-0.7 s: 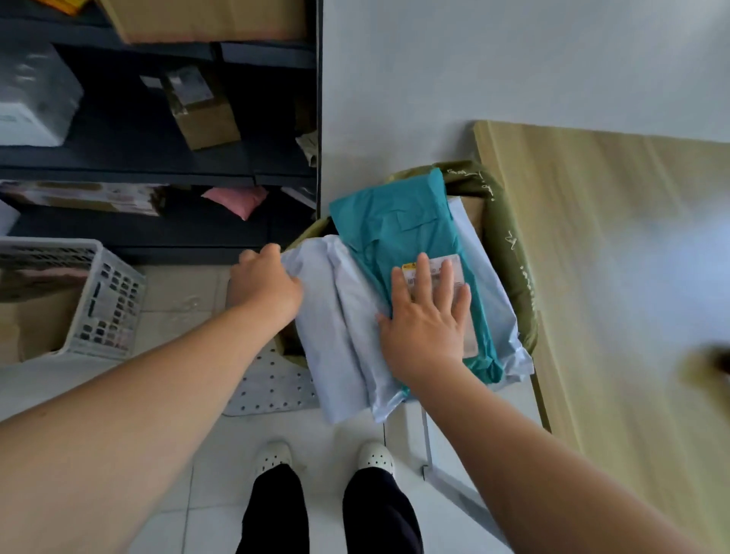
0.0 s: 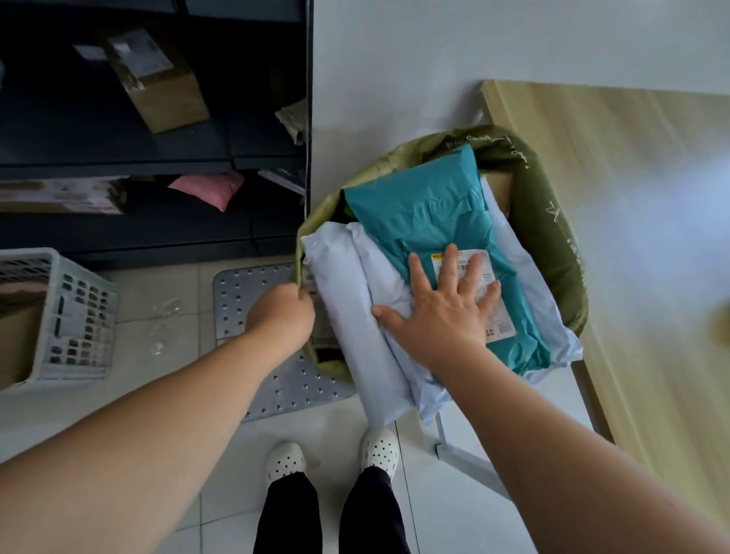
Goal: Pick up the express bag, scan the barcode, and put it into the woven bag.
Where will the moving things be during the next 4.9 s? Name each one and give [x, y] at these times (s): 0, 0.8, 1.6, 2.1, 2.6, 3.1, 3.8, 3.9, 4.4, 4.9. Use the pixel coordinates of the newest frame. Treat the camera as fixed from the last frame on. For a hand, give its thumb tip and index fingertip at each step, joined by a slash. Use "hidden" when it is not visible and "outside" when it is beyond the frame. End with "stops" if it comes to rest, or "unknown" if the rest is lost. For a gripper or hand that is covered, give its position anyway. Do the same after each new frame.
green woven bag: [445, 251] [443, 253] [446, 257] [440, 251] [436, 253] [431, 276] [439, 293] [438, 297] [430, 267] [433, 267]
teal express bag: [445, 254] [442, 257] [437, 253] [435, 249] [429, 254] [431, 267] [423, 276] [422, 279] [420, 261] [403, 259]
left hand: [295, 286]/[300, 313] [311, 286]/[298, 303] [327, 421]/[348, 434] [406, 414]/[405, 399] [420, 383]/[412, 390] [373, 211]/[369, 182] [346, 139]/[329, 161] [349, 148]/[331, 172] [334, 314]/[297, 301] [298, 337]/[306, 327]
right hand: [376, 301]/[417, 247] [404, 288]/[429, 244] [410, 366]/[419, 312] [429, 351]/[448, 294] [426, 351]/[439, 299] [398, 264]/[414, 212] [382, 265]/[394, 223] [379, 263]/[389, 223] [408, 342]/[434, 291] [388, 362]/[415, 295]

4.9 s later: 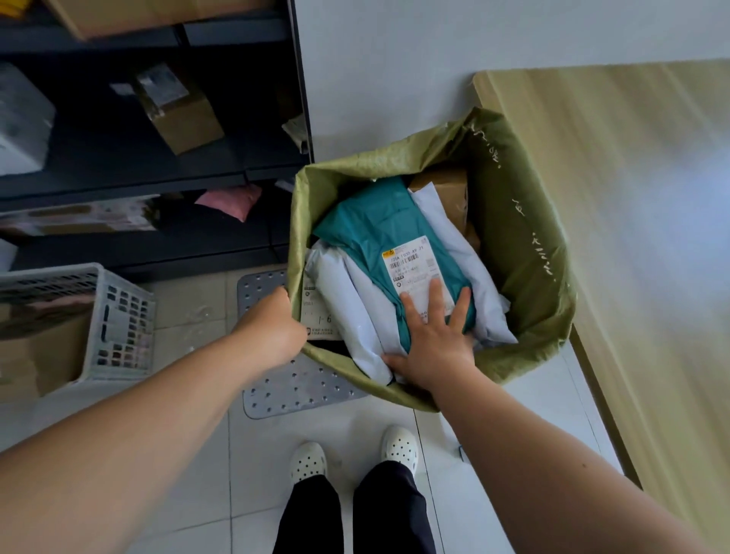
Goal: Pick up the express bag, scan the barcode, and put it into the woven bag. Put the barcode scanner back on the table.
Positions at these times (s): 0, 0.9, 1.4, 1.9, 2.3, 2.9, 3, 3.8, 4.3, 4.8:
green woven bag: [431, 260] [400, 253] [400, 253] [400, 253] [400, 253] [400, 253] [400, 253] hidden hidden hidden
teal express bag: [397, 254] [407, 266] [407, 266] [407, 266] [407, 266] [407, 266] hidden hidden hidden hidden
left hand: [287, 328]/[295, 318] [438, 283]/[429, 209] outside outside outside outside outside outside outside outside
right hand: [381, 353]/[406, 288] [519, 346]/[536, 282] outside outside outside outside outside outside outside outside

